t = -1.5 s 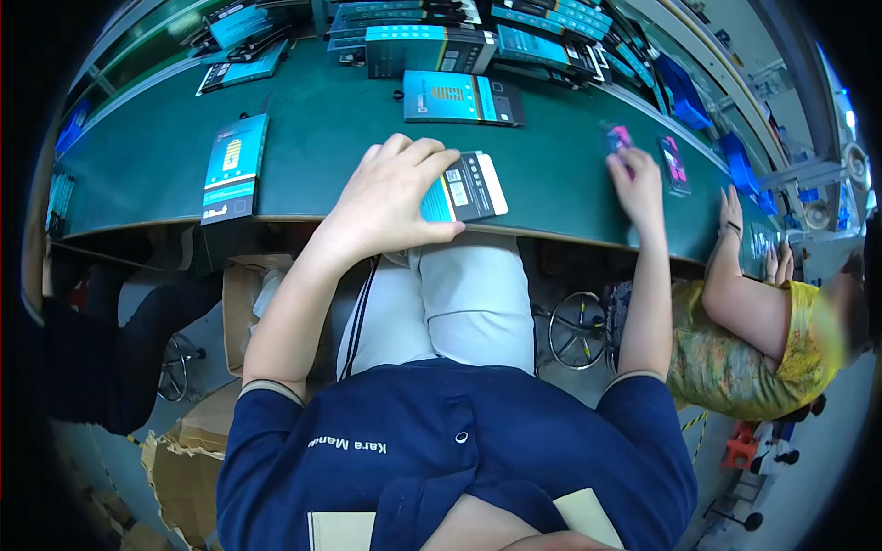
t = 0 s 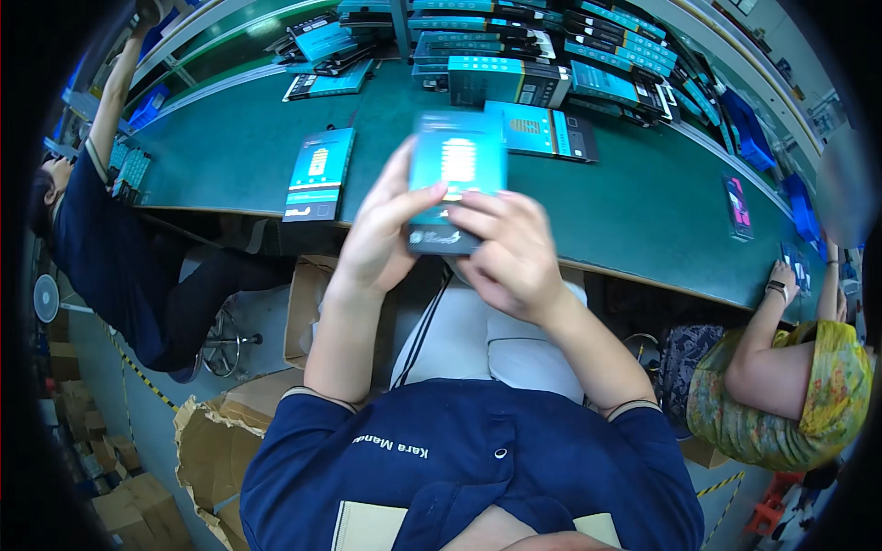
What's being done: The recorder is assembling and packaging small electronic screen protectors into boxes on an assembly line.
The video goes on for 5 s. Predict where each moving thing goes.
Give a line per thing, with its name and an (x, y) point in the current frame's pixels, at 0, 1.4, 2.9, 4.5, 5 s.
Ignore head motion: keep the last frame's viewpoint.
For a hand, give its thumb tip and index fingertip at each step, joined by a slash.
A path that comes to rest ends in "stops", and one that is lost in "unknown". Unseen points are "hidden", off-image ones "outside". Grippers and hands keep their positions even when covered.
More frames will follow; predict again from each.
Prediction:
teal and black retail box: (459, 182) (322, 162) (322, 162) hidden hidden
teal and black retail box: (540, 132) (517, 199) (550, 167) (203, 133) (203, 133)
clear tray with pink item: (737, 207) (580, 207) hidden hidden hidden
left hand: (441, 179)/(431, 125) (524, 234)/(524, 168) (489, 113)/(474, 101) (93, 363)/(81, 335) unknown
right hand: (460, 260)/(479, 255) (585, 233)/(582, 206) (564, 166)/(602, 159) (763, 193)/(732, 147) (774, 489)/(818, 454)

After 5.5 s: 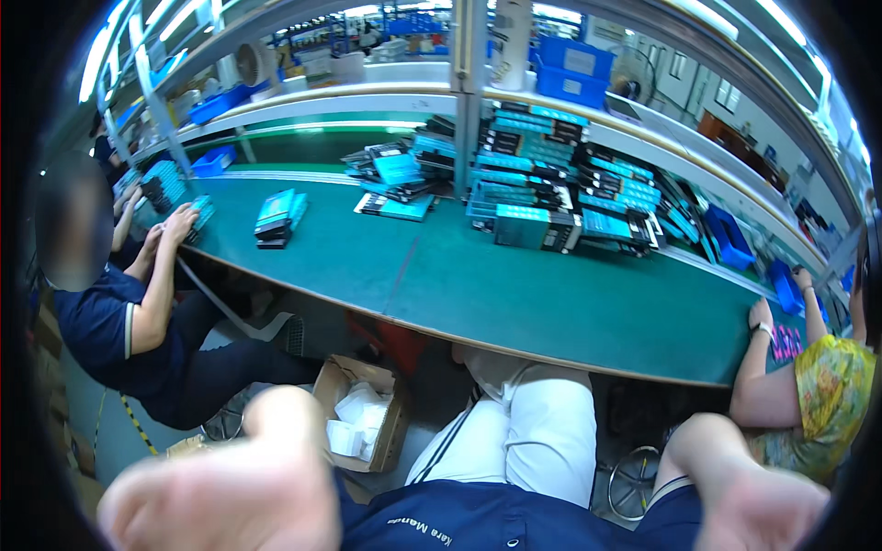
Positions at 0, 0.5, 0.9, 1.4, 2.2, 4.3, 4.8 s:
right hand: (720, 544)/(772, 513) (454, 441)/(449, 437) (449, 465)/(445, 456) stops

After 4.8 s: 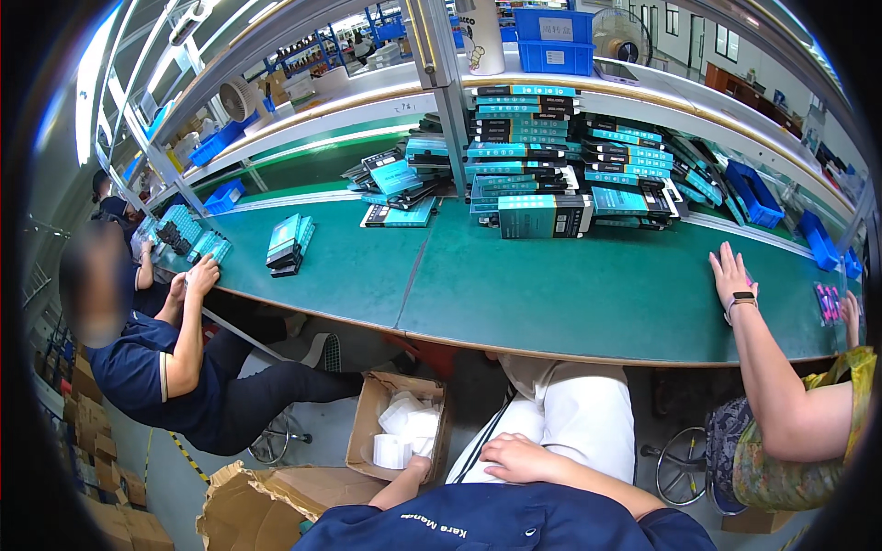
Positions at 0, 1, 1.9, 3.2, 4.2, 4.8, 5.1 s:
teal and black retail box: (544, 218) (544, 218) (544, 218) (553, 261) (577, 325) (590, 288) (593, 288)
clear tray with pink item: hidden (731, 273) (731, 273) (665, 293) (623, 334) hidden hidden
left hand: (423, 460)/(425, 462) (416, 456)/(411, 457) (438, 463)/(433, 468) (537, 269)/(534, 223) (583, 354)/(585, 295) (590, 267)/(571, 258) (584, 268)/(571, 267)
right hand: (488, 472)/(483, 460) (488, 472)/(483, 460) (488, 471)/(484, 459) (662, 316)/(668, 294) (622, 357)/(610, 331) (605, 281)/(597, 265) (622, 272)/(614, 245)

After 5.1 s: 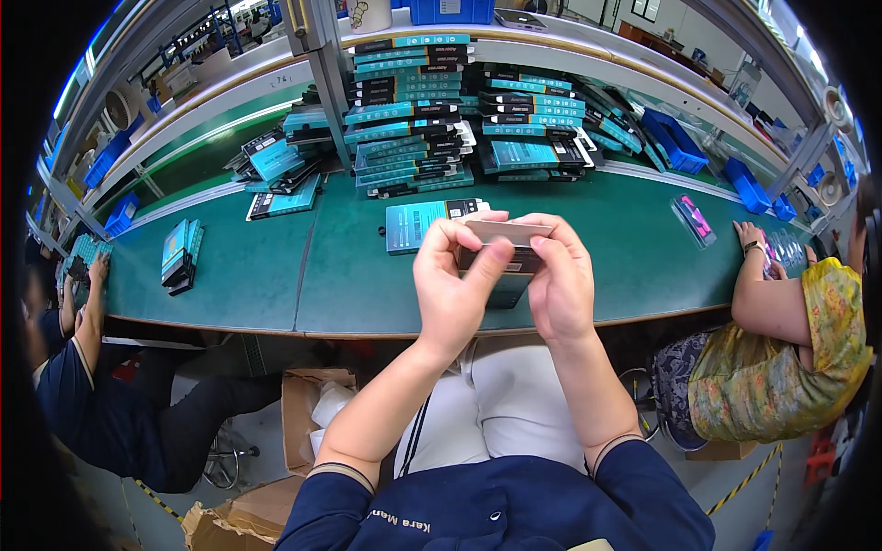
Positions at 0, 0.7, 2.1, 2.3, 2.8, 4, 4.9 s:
teal and black retail box: (502, 256) (467, 285) (331, 271) (331, 271) (331, 271) hidden hidden
teal and black retail box: (420, 225) (420, 225) (456, 264) (444, 282) (423, 234) (315, 249) (306, 266)
teal and black retail box: (537, 156) (537, 156) (537, 156) (537, 156) (537, 156) (462, 233) (435, 286)
clear tray with pink item: (693, 219) (693, 219) (541, 236) (489, 264) hidden hidden hidden
clear tray with pink item: hidden hidden hidden (670, 198) (670, 198) (670, 198) (502, 285)
left hand: (489, 234)/(473, 235) (419, 249)/(404, 213) (473, 303)/(463, 241) (468, 315)/(461, 250) (432, 226)/(405, 209) (367, 293)/(336, 235) (454, 328)/(452, 263)
right hand: (534, 233)/(523, 204) (458, 309)/(488, 305) (560, 279)/(581, 268) (531, 307)/(529, 292) (457, 235)/(448, 223) (478, 302)/(482, 279) (520, 325)/(521, 302)

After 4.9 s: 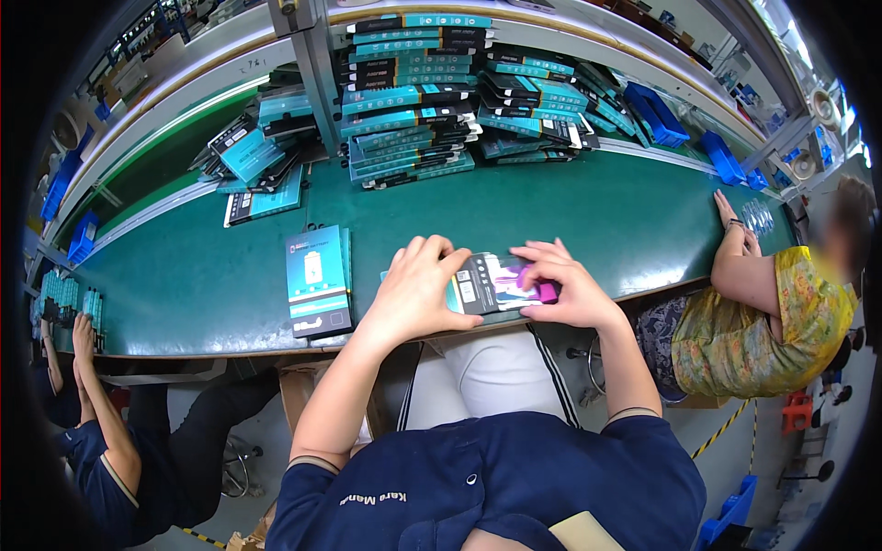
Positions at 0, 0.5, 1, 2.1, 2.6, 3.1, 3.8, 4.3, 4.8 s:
teal and black retail box: (459, 287) (446, 260) (450, 258) (315, 264) (296, 295) stops
teal and black retail box: hidden hidden hidden hidden (451, 232) (456, 304) (440, 295) (397, 301) (315, 326)
teal and black retail box: hidden hidden hidden hidden (418, 226) (430, 202) stops
teal and black retail box: hidden hidden hidden (553, 78) (536, 88) stops
clear tray with pink item: hidden hidden hidden (660, 188) (660, 188) (583, 237) hidden hidden hidden
left hand: (472, 319)/(462, 254) (446, 241)/(413, 228) (364, 236)/(372, 218) (367, 275)/(312, 219) (458, 248)/(485, 188) (475, 330)/(486, 264) (479, 312)/(462, 236) (431, 236)/(409, 231) (387, 282)/(342, 230)
right hand: (531, 309)/(531, 287) (474, 240)/(462, 224) (457, 270)/(487, 263) (580, 105)/(578, 64) (582, 210)/(581, 201) (584, 254)/(596, 245) (507, 294)/(496, 275) (472, 238)/(475, 225) (433, 338)/(447, 339)

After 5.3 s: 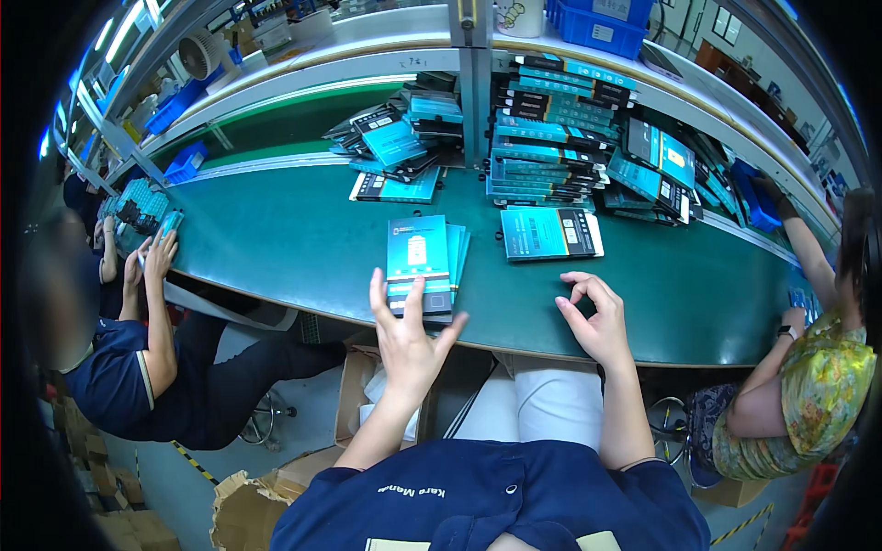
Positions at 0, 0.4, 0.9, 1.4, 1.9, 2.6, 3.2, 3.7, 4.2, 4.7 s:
teal and black retail box: (456, 262) (285, 220) hidden hidden hidden hidden hidden hidden hidden hidden
teal and black retail box: (418, 264) (265, 223) (163, 247) stops
left hand: (454, 314)/(418, 273) (291, 248)/(261, 231) (270, 245)/(226, 248) (471, 160)/(488, 144) (445, 155)/(448, 152) (449, 149)/(466, 149) (449, 155)/(464, 149) (441, 152)/(408, 118) (453, 155)/(466, 162) (446, 143)/(442, 124)
right hand: (562, 304)/(578, 305) (563, 341)/(569, 334) (563, 332)/(567, 329) (625, 296)/(621, 302) (687, 174)/(670, 184) (661, 177)/(657, 163) (653, 179)/(647, 161) (649, 172)/(648, 155) (660, 170)/(675, 148) (665, 179)/(679, 165)

